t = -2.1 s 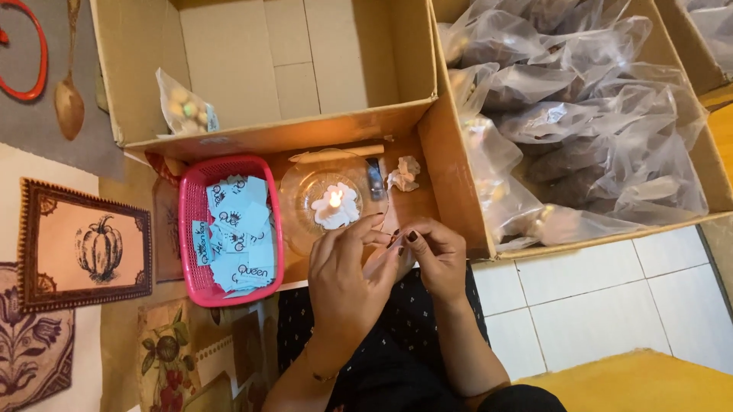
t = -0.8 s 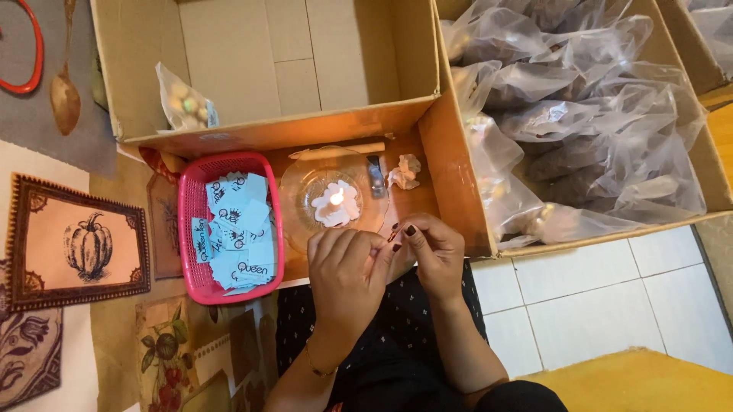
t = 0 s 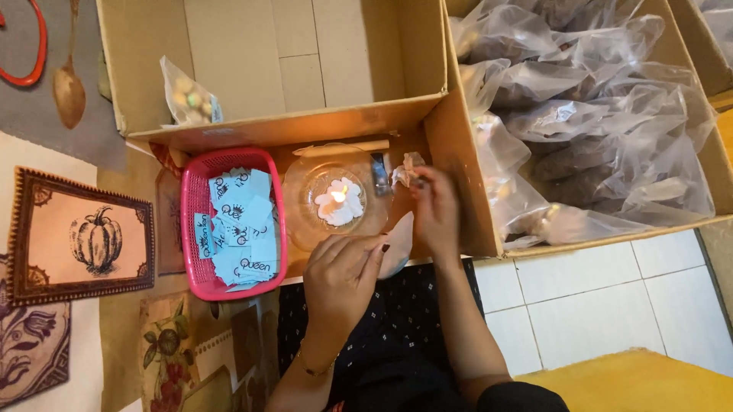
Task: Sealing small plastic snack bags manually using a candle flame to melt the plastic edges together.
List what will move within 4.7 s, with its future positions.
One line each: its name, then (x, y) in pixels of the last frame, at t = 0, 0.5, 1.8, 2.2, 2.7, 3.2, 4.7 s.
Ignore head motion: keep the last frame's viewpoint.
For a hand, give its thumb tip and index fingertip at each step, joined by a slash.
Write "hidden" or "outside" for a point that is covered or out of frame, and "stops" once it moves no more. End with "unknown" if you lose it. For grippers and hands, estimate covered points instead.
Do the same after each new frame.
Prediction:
clear plastic snack bag with blue label: (395, 247) (391, 245) (392, 267) (406, 258) (410, 258) (405, 261) (399, 271)
crumpled white tissue: (407, 172) (405, 186) hidden (437, 228) (432, 210) (434, 228) (396, 250)
left hand: (380, 244)/(384, 239) (372, 241)/(378, 237) (381, 254)/(384, 253) (388, 249)/(392, 245) (393, 252)/(399, 248) (397, 254)/(402, 252) (386, 252)/(389, 255)
right hand: (422, 188)/(414, 169) (403, 190)/(404, 200) (388, 258)/(376, 234) (423, 231)/(421, 212) (447, 254)/(439, 218) (425, 233)/(442, 236) (398, 260)/(389, 232)

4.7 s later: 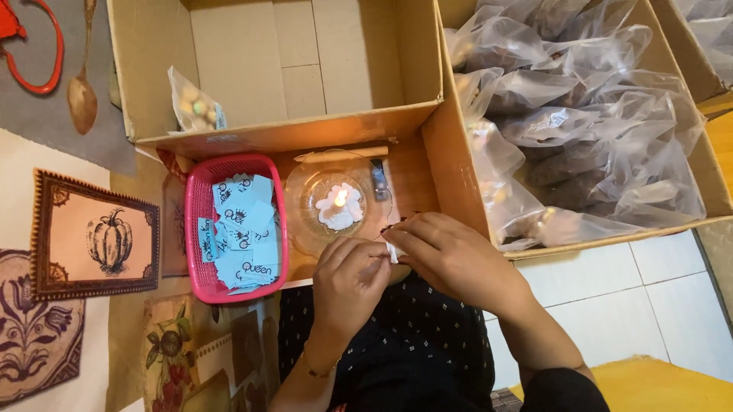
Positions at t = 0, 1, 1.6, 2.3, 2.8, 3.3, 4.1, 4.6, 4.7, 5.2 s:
clear plastic snack bag with blue label: (396, 270) (395, 270) (375, 258) (375, 251) (384, 228) (376, 232) (367, 230) (370, 225) stops
crumpled white tissue: (393, 250) hidden (413, 201) (406, 191) (406, 191) (406, 191) (406, 191) hidden hidden hidden
left hand: (383, 252)/(386, 255) (374, 267)/(377, 274) (357, 262)/(366, 261) (355, 252)/(354, 224) (341, 238)/(323, 207) (339, 231)/(305, 202) (328, 233)/(305, 202) (329, 226)/(306, 197) (329, 225)/(307, 196) (335, 218)/(312, 189)
right hand: (395, 259)/(386, 233) (471, 240)/(471, 231) (402, 224)/(413, 206) (392, 222)/(383, 224) (369, 180)/(368, 181) (357, 192)/(354, 195) (351, 187)/(351, 192) (359, 184)/(357, 189) (360, 183)/(359, 188) (367, 179)/(363, 184)

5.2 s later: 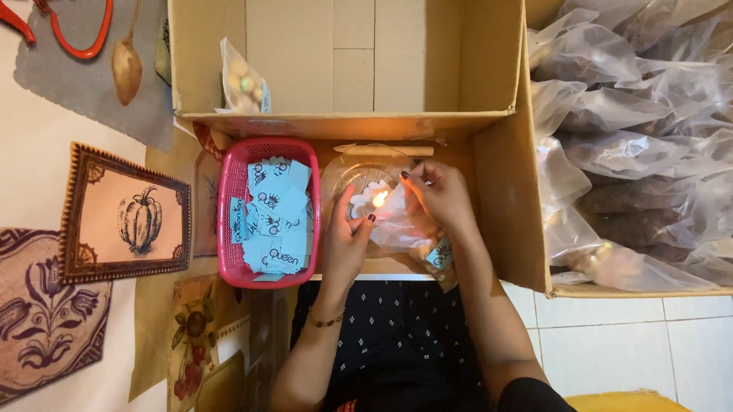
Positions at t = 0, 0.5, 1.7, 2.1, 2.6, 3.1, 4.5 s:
left hand: (372, 221)/(351, 186) (366, 231)/(347, 196) (370, 221)/(358, 190) (376, 218)/(363, 187) (362, 225)/(352, 195) stops
right hand: (409, 182)/(404, 187) (407, 196)/(400, 193) (417, 184)/(411, 177) (425, 181)/(419, 175) (413, 185)/(407, 180) stops

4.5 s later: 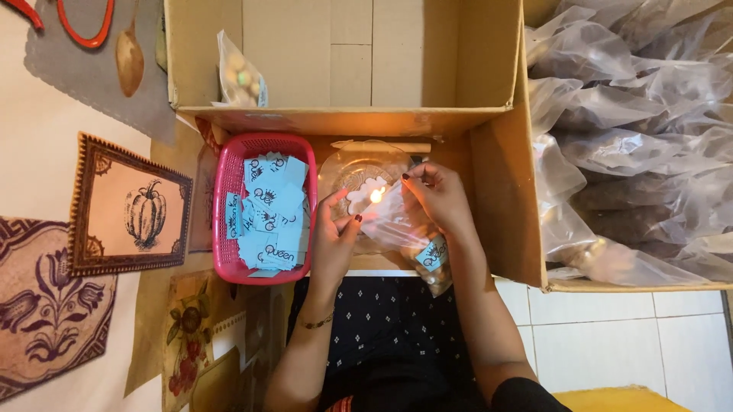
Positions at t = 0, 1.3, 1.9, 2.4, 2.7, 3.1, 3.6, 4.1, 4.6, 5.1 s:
clear plastic snack bag with blue label: (410, 231) (408, 245) (424, 276) (431, 300) (432, 303) (442, 287) (464, 328) (433, 287) (443, 295) (443, 293)
crumpled white tissue: hidden (442, 195) (442, 195) (442, 195) (442, 195) (442, 195) (448, 199) (413, 250) (430, 257) (429, 270)
left hand: (358, 220)/(346, 191) (357, 249)/(342, 213) (419, 279)/(421, 267) (405, 299)/(409, 306) (398, 304)/(403, 310) (278, 308)/(268, 306) (440, 227)/(453, 199) (395, 256)/(401, 245) (436, 281)/(440, 260) (430, 278)/(432, 274)
right hand: (410, 183)/(403, 177) (424, 202)/(419, 197) (448, 251)/(445, 252) (457, 269)/(455, 268) (455, 271)/(453, 270) (491, 264)/(488, 264) (518, 300)/(512, 299) (477, 252)/(472, 252) (471, 255)/(468, 255) (472, 261)/(470, 260)

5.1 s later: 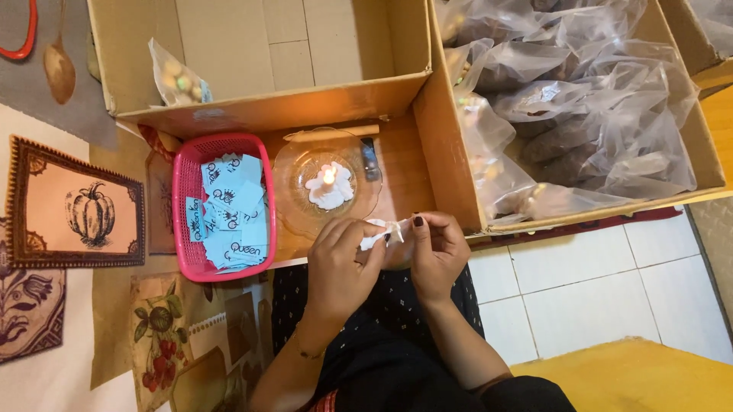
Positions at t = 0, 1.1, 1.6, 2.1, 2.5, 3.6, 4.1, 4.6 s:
clear plastic snack bag with blue label: (396, 250) (403, 271) (384, 226) (370, 217) (370, 210) stops
crumpled white tissue: (383, 232) (396, 186) (398, 140) stops
left hand: (381, 237)/(381, 232) (378, 187)/(379, 176) (324, 207)/(372, 203) (330, 205)/(339, 217) (325, 204)/(334, 211) (317, 199)/(327, 204) (325, 189)/(333, 195) (325, 196)/(332, 202)
right hand: (420, 216)/(418, 216) (444, 235)/(440, 237) (421, 186)/(419, 186) (355, 176)/(358, 151) (360, 172)/(360, 149) (358, 170)/(356, 151) (366, 165)/(367, 149) (365, 169)/(366, 151)

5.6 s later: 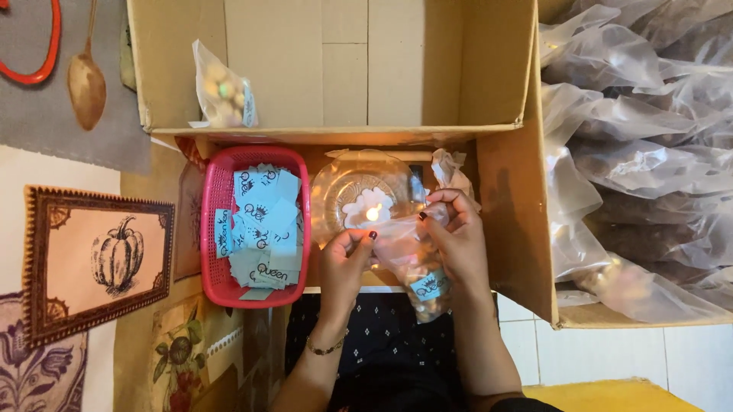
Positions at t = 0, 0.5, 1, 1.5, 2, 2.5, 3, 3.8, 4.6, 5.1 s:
clear plastic snack bag with blue label: (412, 262) (410, 260) (416, 259) (417, 276) (422, 281) (422, 283) (421, 284) (416, 283) (409, 285) (399, 277)
left hand: (372, 236)/(377, 239) (367, 227)/(371, 232) (378, 225)/(380, 234) (373, 245)/(378, 252) (363, 250)/(354, 235) (377, 260)/(378, 253) (374, 262)/(369, 246) (360, 260)/(351, 237) (368, 253)/(363, 242) (355, 233)/(348, 227)
right hand: (428, 219)/(433, 195) (418, 214)/(426, 195) (429, 211)/(436, 193) (436, 238)/(446, 217) (436, 244)/(447, 224) (435, 246)/(446, 227) (436, 250)/(447, 230) (432, 248)/(444, 232) (422, 241)/(434, 223) (407, 226)/(411, 208)

